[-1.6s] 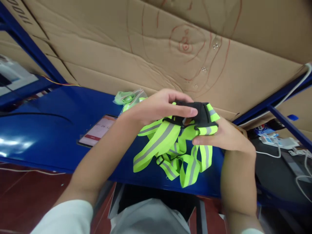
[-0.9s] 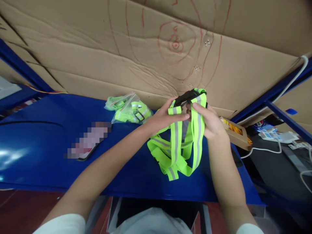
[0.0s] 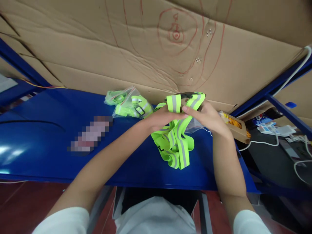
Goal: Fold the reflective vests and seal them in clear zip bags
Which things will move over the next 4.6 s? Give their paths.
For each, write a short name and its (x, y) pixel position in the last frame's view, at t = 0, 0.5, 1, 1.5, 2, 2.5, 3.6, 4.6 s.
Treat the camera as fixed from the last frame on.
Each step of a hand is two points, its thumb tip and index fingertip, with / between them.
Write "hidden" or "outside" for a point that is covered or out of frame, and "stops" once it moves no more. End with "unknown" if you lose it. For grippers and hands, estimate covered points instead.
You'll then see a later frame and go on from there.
neon reflective strap vest: (179, 130) (180, 130) (178, 129) (174, 130) (181, 120) (174, 126) (181, 122) (181, 120)
left hand: (192, 116)/(192, 111) (192, 131)/(193, 126) (187, 128)/(190, 120) (184, 123)/(184, 114) (190, 128)/(189, 127) (189, 129)/(192, 126) (190, 134)/(194, 132) (192, 134)/(193, 127)
right hand: (183, 108)/(180, 99) (188, 99)/(191, 109) (187, 97)/(189, 94) (172, 114)/(173, 102) (190, 100)/(189, 112) (181, 107)/(177, 104) (188, 100)/(187, 100) (181, 110)/(179, 95)

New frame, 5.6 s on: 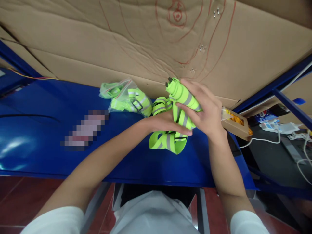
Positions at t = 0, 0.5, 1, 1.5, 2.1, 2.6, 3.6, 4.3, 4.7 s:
neon reflective strap vest: (180, 114) (184, 111) (175, 113) (171, 110) (194, 97) (198, 96) (174, 100) (176, 94) (176, 137)
left hand: (193, 133)/(195, 124) (185, 132)/(185, 125) (181, 131)/(180, 123) (184, 124)/(185, 113) (187, 114)/(190, 99) (183, 114)/(186, 105) (176, 106)/(174, 86) (177, 99)/(171, 96) (175, 137)/(176, 131)
right hand: (181, 103)/(180, 81) (193, 87)/(182, 95) (171, 121)/(173, 93) (174, 105)/(176, 88) (202, 86)/(198, 84) (211, 81)/(199, 83) (179, 97)/(177, 87) (184, 94)/(182, 91) (192, 126)/(190, 124)

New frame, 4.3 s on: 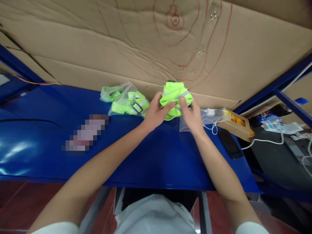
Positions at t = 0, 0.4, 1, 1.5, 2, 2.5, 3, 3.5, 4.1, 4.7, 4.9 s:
neon reflective strap vest: (175, 96) (176, 139) (175, 145) (170, 134) (170, 136) (167, 131) (168, 129) (172, 132) (175, 136) (173, 142) (173, 138)
clear zip bag: (188, 122) (191, 117) (183, 120) (190, 110) (188, 111) (186, 110) (173, 108) (172, 109) (168, 118) (163, 119) (159, 116)
left hand: (176, 102)/(170, 98) (175, 140)/(177, 133) (176, 147)/(178, 134) (172, 136)/(167, 129) (171, 136)/(168, 127) (168, 131)/(165, 123) (164, 126)/(162, 120) (169, 131)/(166, 123) (162, 122)/(167, 128) (172, 134)/(172, 125) (173, 135)/(171, 122)
right hand: (183, 96)/(181, 93) (193, 127)/(190, 126) (188, 136)/(182, 129) (188, 138)/(185, 133) (185, 143)/(185, 133) (184, 142)/(182, 137) (179, 143)/(182, 128) unknown

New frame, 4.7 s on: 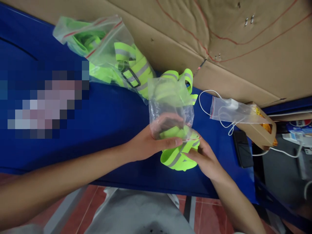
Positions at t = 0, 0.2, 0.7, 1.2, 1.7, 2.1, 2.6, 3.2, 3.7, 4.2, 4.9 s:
neon reflective strap vest: (180, 151) (181, 142) (176, 150) (183, 143) (186, 133) (186, 132) (178, 136) (174, 130) (167, 124) (172, 130) (183, 128)
clear zip bag: (172, 110) (166, 102) (176, 116) (169, 114) (163, 115) (167, 116) (160, 123) (158, 113) (161, 114) (170, 125) (189, 133)
left hand: (184, 142)/(184, 123) (183, 142)/(184, 117) (189, 151)/(191, 131) (187, 138)/(187, 124) (183, 132)/(189, 122) (185, 138)/(190, 126) (188, 142)/(188, 132) (185, 143)/(186, 129) (180, 138)/(182, 125) (185, 155)/(187, 144) (180, 205)/(186, 191)
right hand: (183, 149)/(181, 132) (182, 144)/(183, 134) (177, 153)/(177, 139) (186, 139)/(188, 134) (183, 142)/(194, 122) (182, 139)/(191, 125) (179, 141)/(187, 130) (173, 148)/(189, 133) (176, 154)/(192, 131) (181, 147)/(182, 135) (194, 136)/(201, 139)

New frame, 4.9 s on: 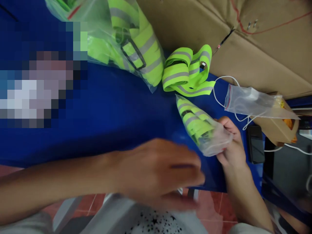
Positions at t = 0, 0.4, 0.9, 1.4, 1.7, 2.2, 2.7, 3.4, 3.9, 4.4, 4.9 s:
neon reflective strap vest: (196, 122) (175, 139) (170, 145) (164, 145) (162, 140) (162, 139) (156, 168) (156, 170) (158, 148) (161, 150) (162, 155)
clear zip bag: (202, 127) (184, 131) (178, 138) (172, 139) (170, 132) (170, 131) (168, 165) (166, 167) (166, 140) (168, 142) (169, 148)
left hand: (198, 215)/(202, 196) (192, 128)/(195, 124) (194, 126)/(194, 126) (193, 112)/(193, 124) (186, 107)/(184, 113) (182, 96)/(183, 107) (191, 148)/(196, 128) (196, 158)/(197, 135) (187, 111)/(182, 122) (189, 109)/(185, 125) (191, 118)/(184, 129)
right hand: (210, 132)/(216, 135) (219, 131)/(205, 119) (213, 134)/(214, 134) (207, 141)/(211, 142) (201, 130)/(204, 128) (199, 135)/(201, 134) (206, 143)/(197, 137) (190, 141)/(189, 142) (193, 136)/(192, 133) (195, 137)/(197, 140) (194, 137)/(195, 140)

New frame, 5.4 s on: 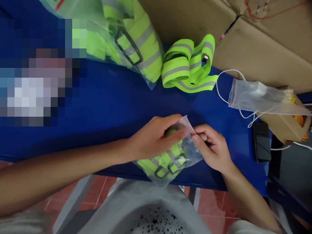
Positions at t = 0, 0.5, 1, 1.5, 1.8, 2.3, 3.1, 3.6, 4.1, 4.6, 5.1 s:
neon reflective strap vest: (163, 160) (165, 161) (163, 165) (163, 165) (163, 168) (162, 159) (178, 121) (228, 109) (238, 104) (216, 76) (216, 76)
clear zip bag: (171, 154) (171, 158) (169, 164) (169, 164) (170, 166) (169, 154) (185, 116) (240, 103) (248, 99) (220, 73) (220, 73)
neon reflective strap vest: (189, 64) (189, 64) (189, 64) (189, 64) (189, 64) (189, 64) (189, 64) (191, 69) (180, 124) (176, 153) (164, 163)
left hand: (190, 133)/(186, 135) (189, 131)/(189, 134) (188, 135)/(184, 143) (188, 137)/(188, 140) (192, 144)/(190, 148) (186, 118)/(186, 127) (190, 116)/(179, 88) (190, 96)/(206, 54) (163, 143)/(195, 117) (169, 198)/(192, 121) (195, 163)/(189, 156)
right hand: (191, 139)/(191, 139) (189, 140)/(192, 139) (187, 141)/(191, 145) (190, 141)/(193, 145) (189, 142)/(193, 149) (192, 138)/(195, 143) (216, 124)/(204, 121) (243, 116)/(231, 106) (254, 103)/(240, 99) (232, 96)/(230, 76) (196, 146)/(198, 128)

